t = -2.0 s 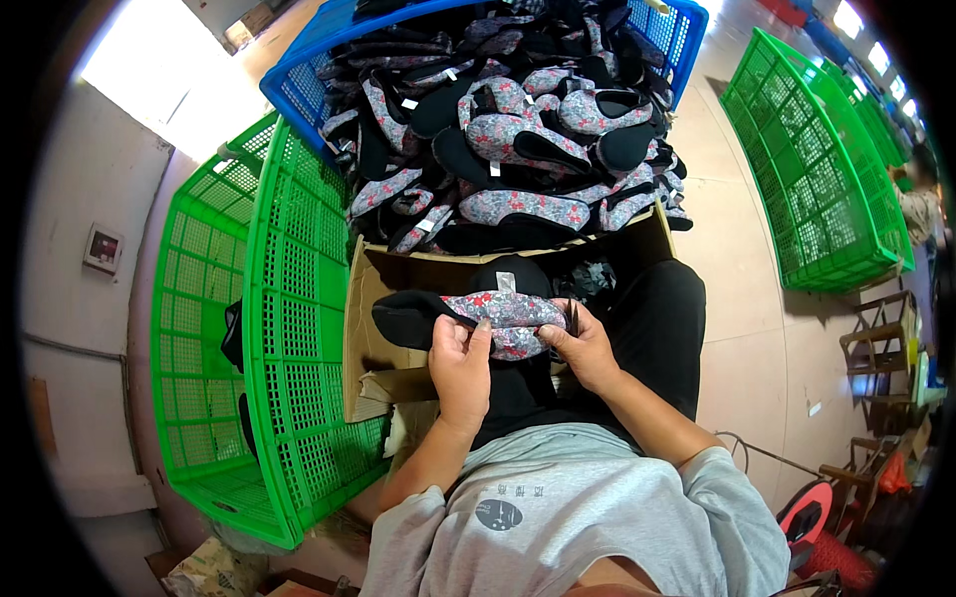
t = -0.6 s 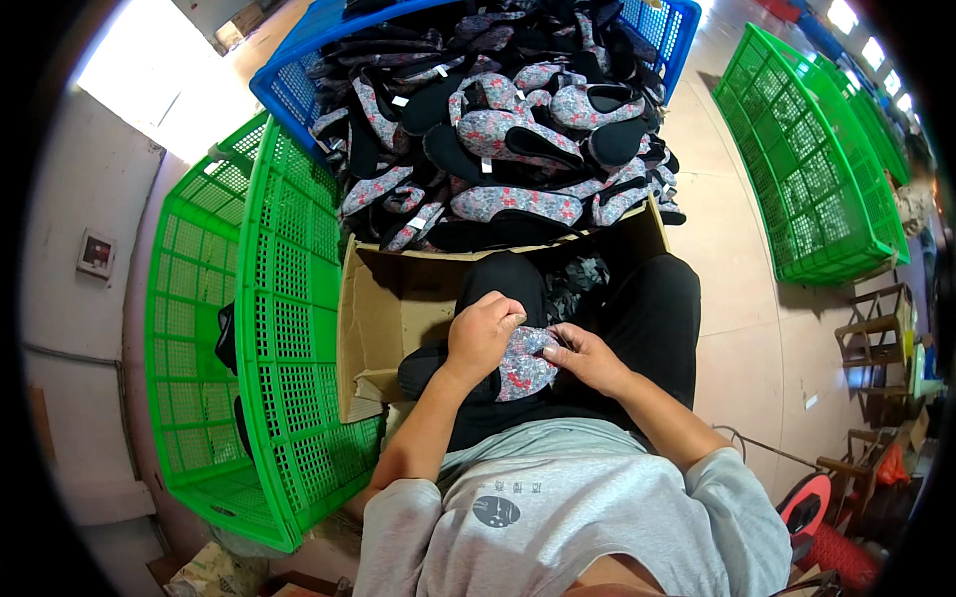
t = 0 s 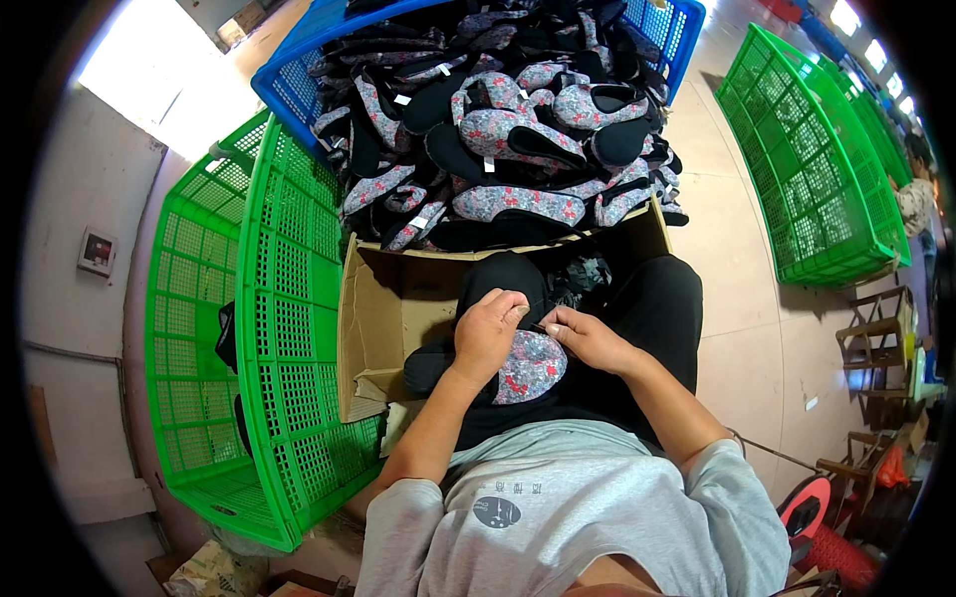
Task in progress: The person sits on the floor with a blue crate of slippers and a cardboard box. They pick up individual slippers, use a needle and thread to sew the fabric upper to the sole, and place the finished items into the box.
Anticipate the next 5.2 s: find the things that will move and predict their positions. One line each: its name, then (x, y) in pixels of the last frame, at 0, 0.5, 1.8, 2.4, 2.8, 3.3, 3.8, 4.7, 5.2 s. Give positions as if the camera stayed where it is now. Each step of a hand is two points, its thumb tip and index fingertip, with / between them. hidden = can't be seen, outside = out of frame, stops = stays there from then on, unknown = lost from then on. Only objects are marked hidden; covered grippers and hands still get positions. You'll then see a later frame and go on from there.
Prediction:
black slipper with floral lining: (508, 369) (507, 368) (492, 374) (668, 206) (633, 223) (594, 287) (525, 325) (508, 297) (501, 298)
black thread snips: (542, 328) (537, 326) (553, 350) (722, 268) (703, 265) hidden hidden (517, 254) (519, 255)
left hand: (523, 310)/(522, 306) (526, 311)/(526, 306) (502, 260)/(507, 258) (534, 315)/(506, 271) (592, 307)/(595, 296) (585, 291)/(597, 291) (506, 325)/(507, 328) (488, 297)/(476, 290) (504, 321)/(487, 306)
right hand: (549, 330)/(545, 332) (543, 329)/(543, 336) (533, 374)/(529, 361) (708, 260)/(699, 253) (687, 258)/(679, 253) (623, 312)/(631, 285) (534, 368)/(537, 340) (494, 277)/(499, 281) (494, 277)/(502, 276)

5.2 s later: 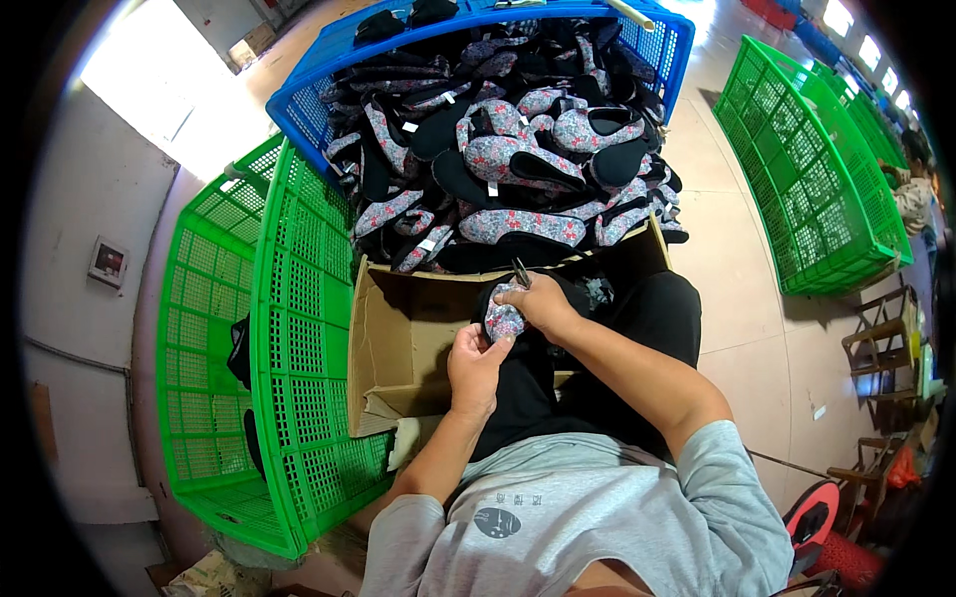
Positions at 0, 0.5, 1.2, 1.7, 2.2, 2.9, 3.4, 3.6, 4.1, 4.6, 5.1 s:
black slipper with floral lining: (505, 315) (500, 310) (513, 332) (523, 334) (518, 324) (508, 319) (537, 328) (543, 327) (538, 296) (528, 291) (507, 324)
black thread snips: (521, 275) (515, 286) (547, 316) (553, 312) (544, 317) (538, 334) (595, 291) (609, 291) (639, 288) (629, 288) (600, 292)
left hand: (508, 336)/(492, 323) (488, 334)/(481, 331) (470, 325)/(474, 311) (515, 341)/(516, 320) (491, 292)/(486, 292) (477, 307)/(478, 303) (505, 343)/(523, 325) (499, 346)/(520, 331) (463, 336)/(451, 298) (463, 322)/(442, 292) (545, 356)/(541, 354)
right hand: (498, 295)/(505, 295) (498, 292)/(506, 292) (536, 343)/(542, 305) (539, 324)/(548, 315) (529, 333)/(545, 327) (526, 347)/(536, 341) (576, 286)/(566, 278) (590, 283)/(586, 279) (625, 272)/(614, 268) (616, 271)/(607, 278) (589, 289)/(569, 289)

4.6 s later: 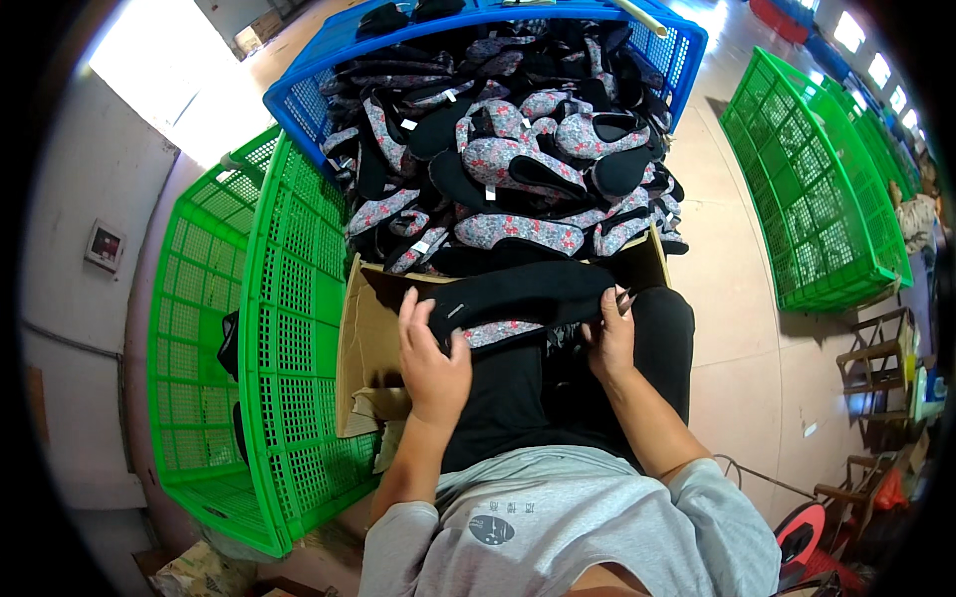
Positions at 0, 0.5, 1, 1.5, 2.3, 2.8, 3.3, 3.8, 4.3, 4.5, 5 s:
black slipper with floral lining: (520, 303) (498, 336) (515, 326) (486, 327) (498, 306) (512, 290) (513, 282) (478, 369) (212, 265) (177, 314) (225, 338)
black thread snips: (624, 303) (595, 306) hidden hidden hidden hidden hidden (550, 356) (551, 336) stops
left hand: (451, 333)/(430, 302) (534, 370)/(531, 369) (505, 316)/(538, 305) (438, 299)/(463, 283) (528, 392)/(519, 367) (548, 357)/(543, 340) (575, 367)/(571, 364) (401, 326)/(413, 317) (215, 350)/(227, 335) (274, 327)/(270, 317) (489, 288)/(486, 274)
right hand: (612, 285)/(602, 291) (583, 304)/(563, 301) (565, 323)/(546, 305) (513, 392)/(509, 328) (545, 315)/(524, 340) (556, 305)/(528, 327) (556, 317)/(537, 332) (544, 359)/(515, 365) (534, 340)/(525, 350) stops

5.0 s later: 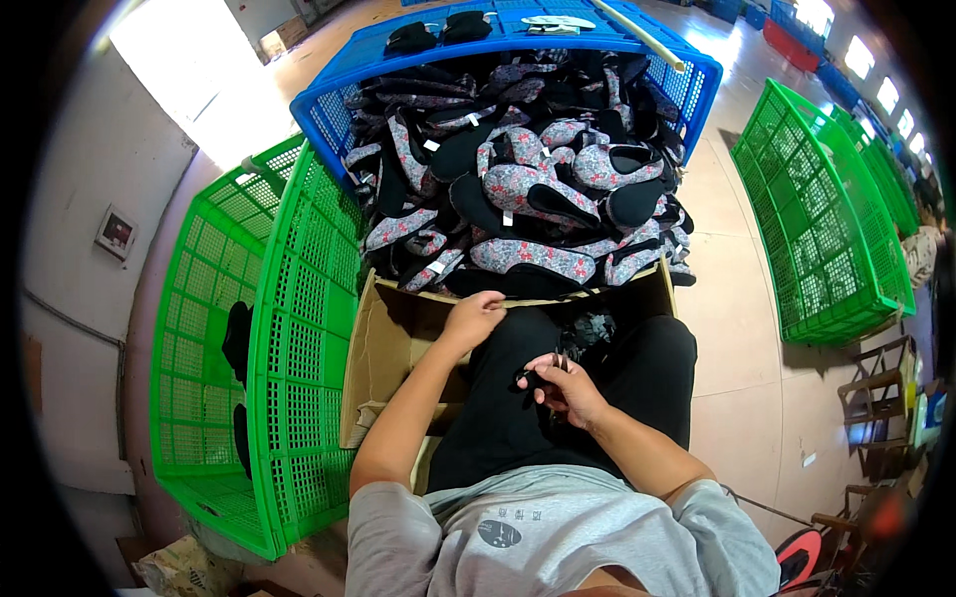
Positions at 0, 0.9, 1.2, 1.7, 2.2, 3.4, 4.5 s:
black slipper with floral lining: (532, 264) (536, 259) (516, 242) (503, 398) (498, 434) stops
black thread snips: (560, 363) (554, 370) (581, 356) (590, 346) (567, 360) (592, 362) (562, 388)
left hand: (502, 311)/(500, 297) (500, 255)/(487, 251) (485, 240)/(474, 239) (448, 414)/(431, 415) (514, 394)/(512, 375) (539, 381)/(534, 368) (554, 356)/(552, 366)
right hand: (541, 367)/(532, 368) (534, 376)/(526, 374) (558, 358)/(552, 349) (572, 352)/(561, 335) (550, 362)/(538, 353) (569, 358)/(563, 348) (565, 389)/(563, 396)

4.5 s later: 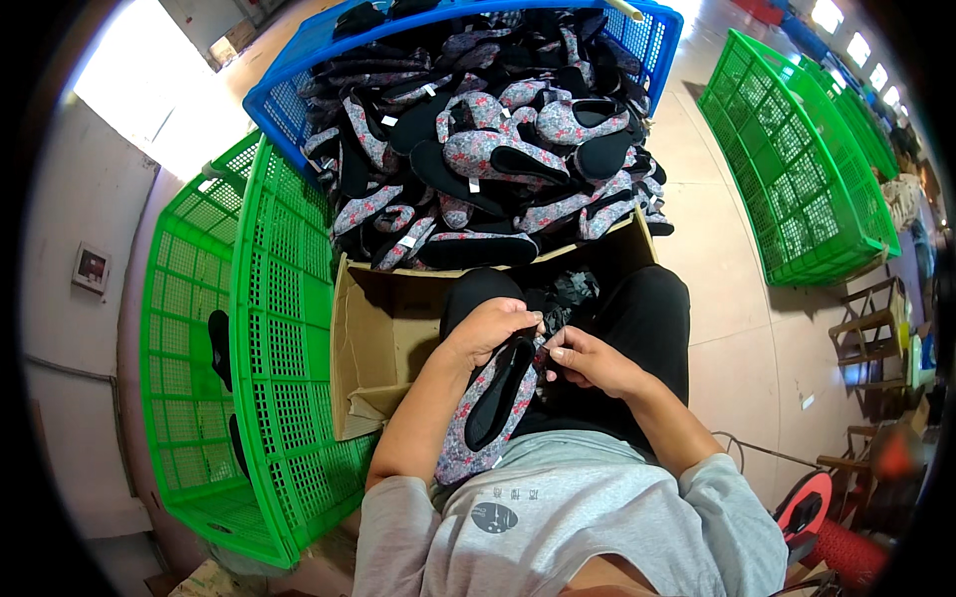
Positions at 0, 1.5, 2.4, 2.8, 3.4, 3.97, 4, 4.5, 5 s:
black thread snips: (550, 348) (543, 333) (543, 337) (542, 344) (531, 371) (519, 362) (518, 363) (519, 357) (546, 347)
left hand: (538, 316)/(536, 327) (541, 313)/(541, 320) (519, 361)/(522, 340) (515, 351)/(518, 338) (501, 365)/(498, 362) (504, 363)/(498, 361) (505, 364)/(499, 361) (508, 362)/(504, 361) (411, 344)/(406, 329)
right hand: (553, 349)/(551, 356) (543, 335)/(546, 342) (551, 335)/(550, 345) (549, 336)/(545, 346) (541, 379)/(536, 363) (517, 373)/(527, 354) (516, 371)/(526, 353) (517, 366)/(526, 355) (549, 349)/(543, 341)

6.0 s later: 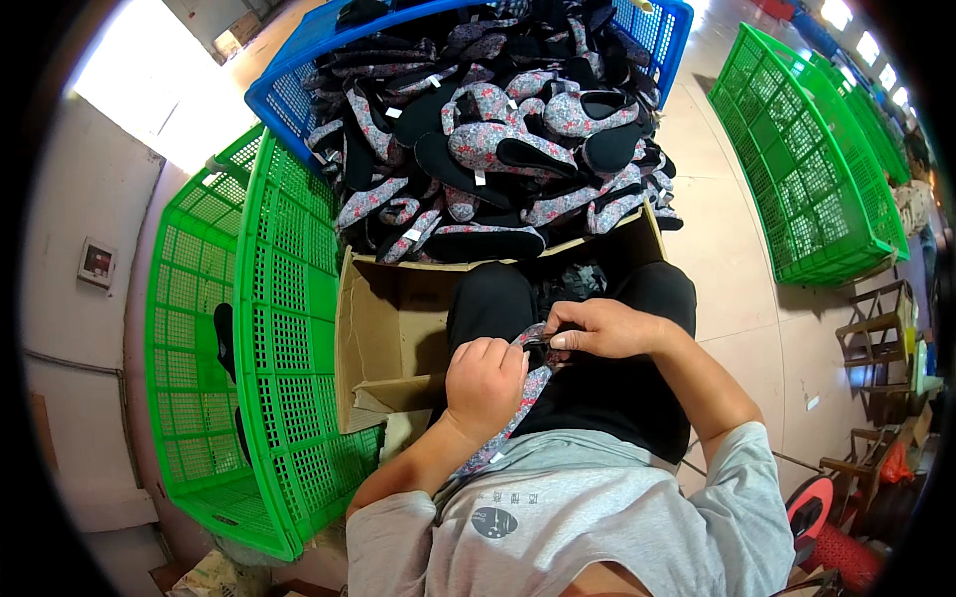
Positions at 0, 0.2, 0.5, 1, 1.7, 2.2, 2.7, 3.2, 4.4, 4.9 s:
black slipper with floral lining: (515, 400) (519, 399) (519, 396) (482, 377) (483, 378) (487, 382) (489, 382) (490, 378) (510, 376) (511, 406)
black thread snips: (547, 342) (544, 342) (542, 341) (543, 310) (514, 328) (510, 323) (506, 322) (539, 305) (543, 305) (544, 351)
left hand: (525, 359)/(519, 356) (528, 359)/(521, 358) (527, 357)/(520, 356) (473, 317)/(472, 299) (479, 318)/(475, 304) (482, 316)/(476, 306) (484, 317)/(478, 306) (485, 317)/(478, 298) (501, 334)/(505, 306) (509, 390)/(516, 388)
right hand: (555, 342)/(556, 335) (554, 344)/(557, 338) (550, 344)/(555, 336) (552, 306)/(547, 305) (513, 334)/(513, 325) (506, 332)/(511, 319) (507, 328)/(511, 320) (544, 294)/(543, 295) (544, 323)/(531, 301) (555, 376)/(534, 373)

